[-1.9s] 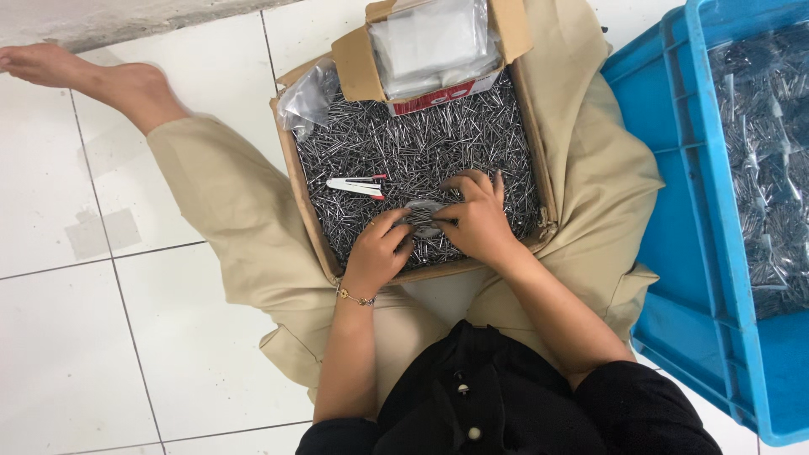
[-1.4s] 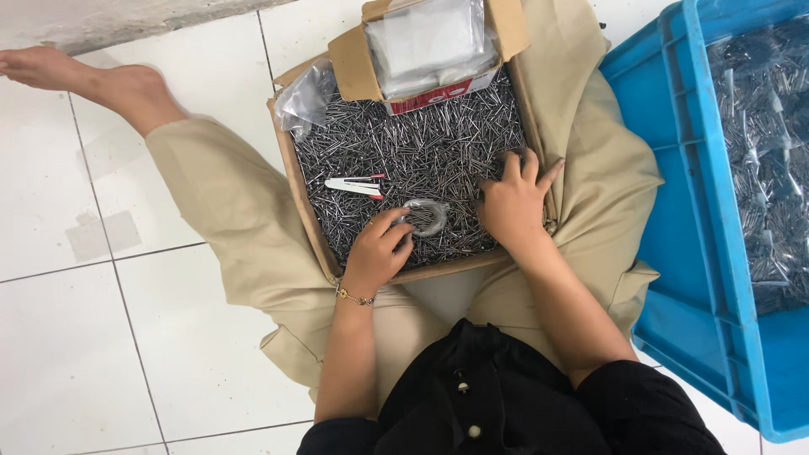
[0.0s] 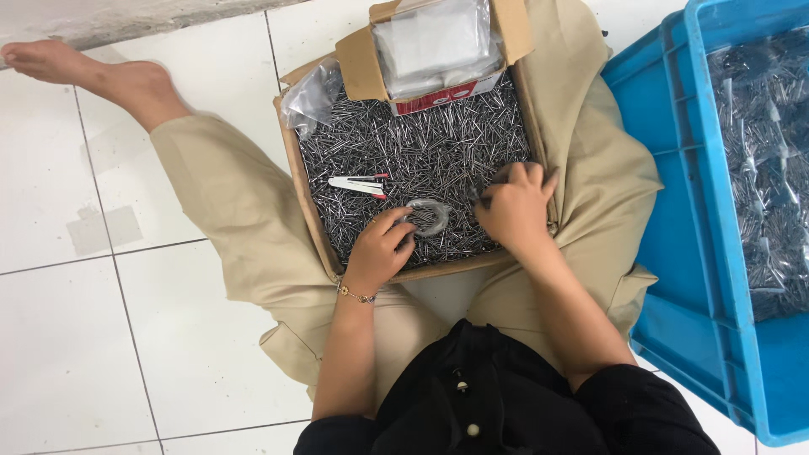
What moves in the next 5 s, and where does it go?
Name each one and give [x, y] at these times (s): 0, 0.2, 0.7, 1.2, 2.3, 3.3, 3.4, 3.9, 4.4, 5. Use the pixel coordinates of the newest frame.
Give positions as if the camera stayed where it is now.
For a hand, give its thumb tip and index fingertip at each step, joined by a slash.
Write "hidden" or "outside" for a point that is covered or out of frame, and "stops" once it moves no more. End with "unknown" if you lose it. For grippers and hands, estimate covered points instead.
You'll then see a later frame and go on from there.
pinch of metal nails: [482, 200] [480, 198] [479, 191] [425, 215] hidden hidden hidden hidden hidden hidden
right hand: [481, 206]/[487, 199] [481, 199]/[483, 198] [480, 196]/[482, 190] [433, 220]/[433, 216] [448, 221]/[453, 214] [476, 206]/[483, 203] [482, 201]/[487, 198] [477, 199]/[479, 195] [436, 224]/[433, 215] [479, 204]/[484, 199]

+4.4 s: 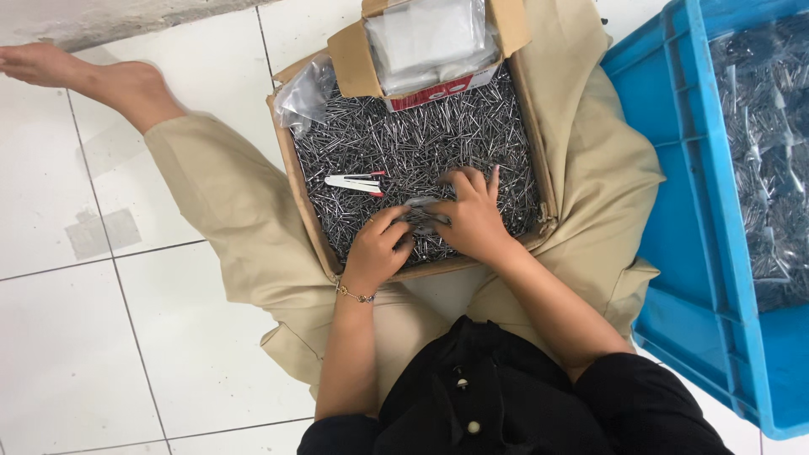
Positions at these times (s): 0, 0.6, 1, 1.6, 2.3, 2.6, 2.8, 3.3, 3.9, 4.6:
pinch of metal nails: hidden [477, 198] [430, 213] [423, 217] hidden hidden hidden hidden hidden hidden
pinch of metal nails: hidden hidden hidden hidden hidden [485, 188] [440, 209] hidden hidden hidden
pinch of metal nails: hidden hidden hidden hidden hidden hidden hidden hidden [482, 186] [427, 210]
right hand: [434, 222]/[431, 213] [478, 201]/[482, 196] [434, 215]/[434, 209] [431, 222]/[429, 216] [479, 191]/[488, 189] [484, 192]/[485, 185] [441, 214]/[440, 207] [491, 187]/[501, 187] [482, 194]/[481, 186] [435, 214]/[432, 207]

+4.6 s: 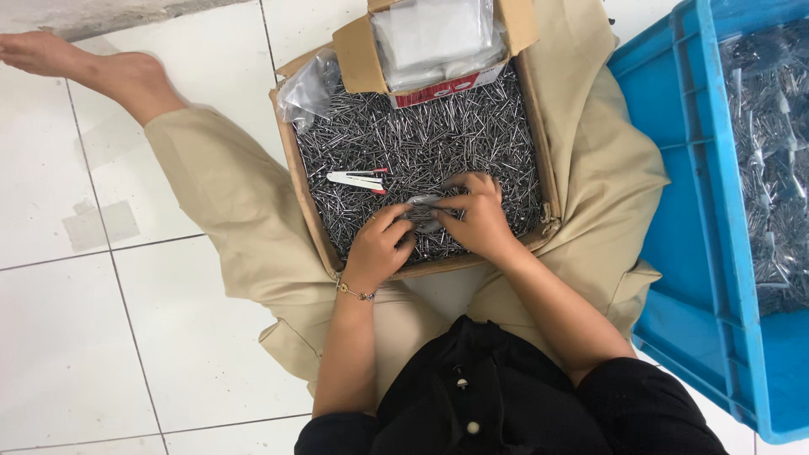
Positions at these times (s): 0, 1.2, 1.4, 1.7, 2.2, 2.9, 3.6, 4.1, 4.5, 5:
pinch of metal nails: hidden hidden hidden hidden hidden hidden hidden [482, 188] [471, 189] [428, 211]
right hand: [438, 213]/[435, 206] [439, 215]/[441, 211] [438, 218]/[440, 213] [434, 222]/[437, 213] [429, 216]/[429, 211] [484, 200]/[491, 197] [450, 206]/[449, 197] [485, 193]/[483, 187] [476, 195]/[474, 189] [433, 210]/[434, 207]

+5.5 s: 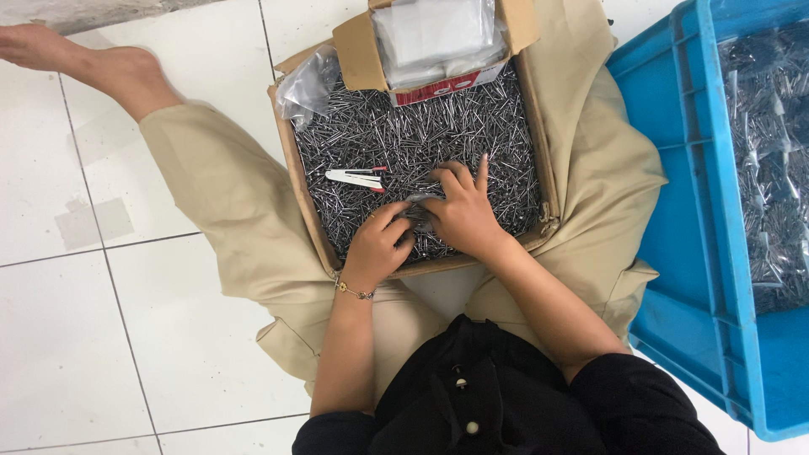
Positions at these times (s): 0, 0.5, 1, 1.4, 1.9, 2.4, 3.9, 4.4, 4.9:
pinch of metal nails: hidden hidden hidden hidden hidden hidden hidden [473, 191] [436, 208]
right hand: [427, 213]/[425, 205] [426, 213]/[425, 208] [423, 208]/[425, 202] [478, 210]/[481, 196] [476, 197]/[479, 190] [465, 212]/[467, 188] [441, 200]/[439, 191] [475, 197]/[474, 192] [438, 215]/[439, 207]

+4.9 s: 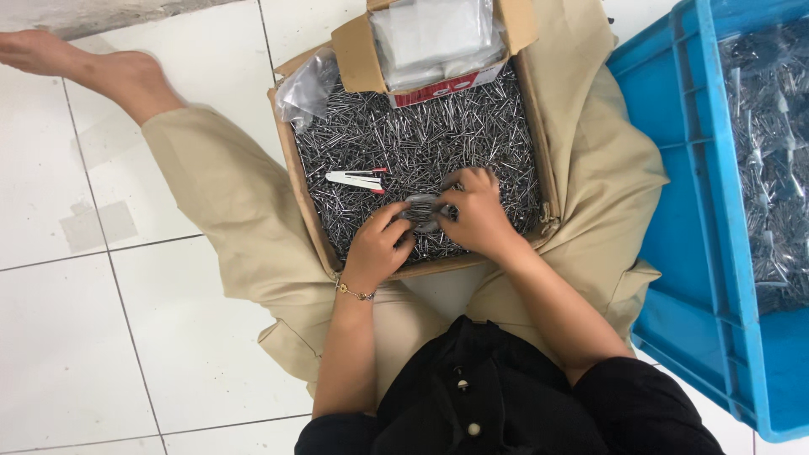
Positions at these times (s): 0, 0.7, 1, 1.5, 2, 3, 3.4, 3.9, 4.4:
pinch of metal nails: hidden hidden hidden [467, 190] [480, 200] [428, 215] hidden hidden hidden
right hand: [438, 216]/[438, 208] [434, 218]/[435, 209] [439, 217]/[439, 209] [467, 196]/[468, 187] [476, 207]/[480, 198] [433, 220]/[432, 207] [425, 217]/[424, 208] [432, 215]/[434, 207] [422, 218]/[422, 213]

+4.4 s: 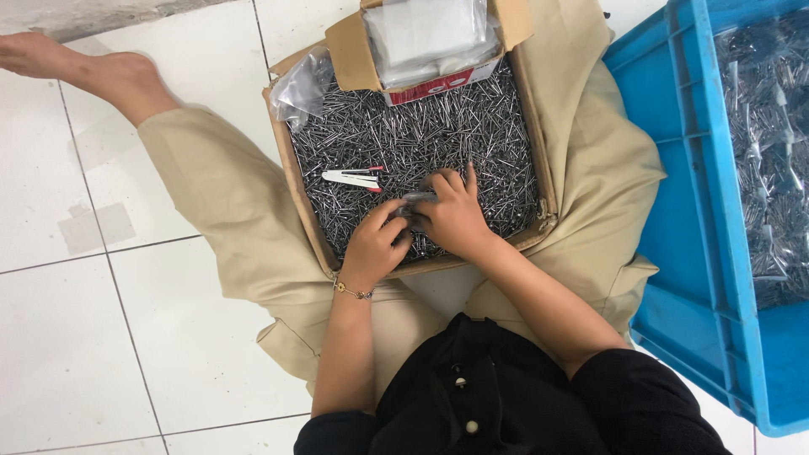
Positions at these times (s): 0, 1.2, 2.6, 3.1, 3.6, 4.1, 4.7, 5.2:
right hand: [419, 216]/[418, 210] [427, 210]/[435, 209] [455, 217]/[459, 205] [466, 217]/[466, 214] [431, 213]/[430, 206] [462, 210]/[462, 201] [425, 213]/[429, 207] [428, 213]/[429, 212]

